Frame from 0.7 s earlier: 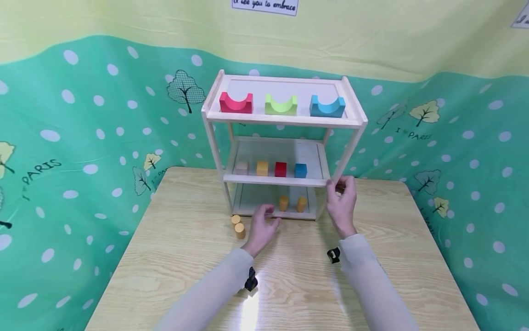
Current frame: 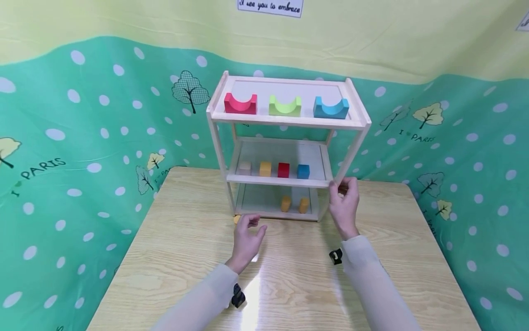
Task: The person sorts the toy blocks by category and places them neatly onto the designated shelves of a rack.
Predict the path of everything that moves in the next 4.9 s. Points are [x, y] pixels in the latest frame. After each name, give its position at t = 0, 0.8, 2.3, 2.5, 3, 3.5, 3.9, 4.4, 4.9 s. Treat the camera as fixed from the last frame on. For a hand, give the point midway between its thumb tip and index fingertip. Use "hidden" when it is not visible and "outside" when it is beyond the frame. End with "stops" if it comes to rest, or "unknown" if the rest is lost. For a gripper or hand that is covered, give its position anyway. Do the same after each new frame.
orange wooden cylinder block: [242, 230] [241, 229] [241, 230] [241, 231] [250, 233] [261, 230] [267, 220] [271, 209] [271, 204]
left hand: [260, 224] [241, 228] [239, 232] [239, 233] [248, 235] [259, 232] [265, 223] [270, 211] [269, 204]

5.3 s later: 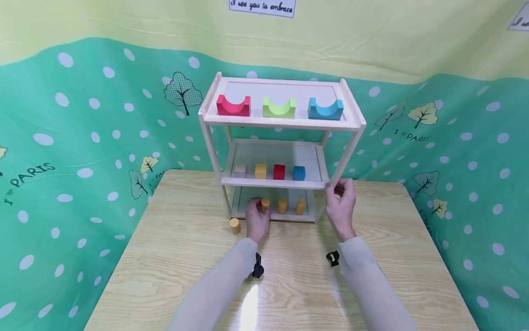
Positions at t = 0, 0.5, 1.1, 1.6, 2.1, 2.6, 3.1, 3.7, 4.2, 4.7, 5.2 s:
left hand: [262, 205] [263, 205] [261, 205] [261, 210] [263, 218] [264, 224] [255, 227] [241, 221] [233, 221] stops

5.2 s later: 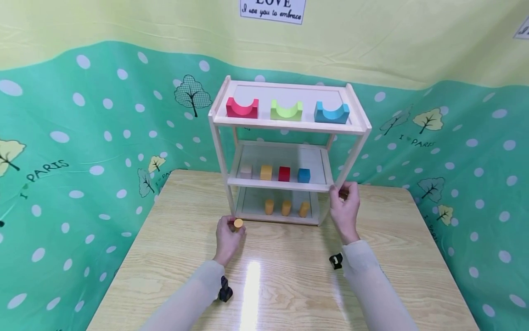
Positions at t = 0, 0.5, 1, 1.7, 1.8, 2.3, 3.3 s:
orange wooden cylinder block: [238, 224] [238, 224] [246, 218] [253, 206] stops
left hand: [236, 225] [237, 224] [244, 218] [251, 206] stops

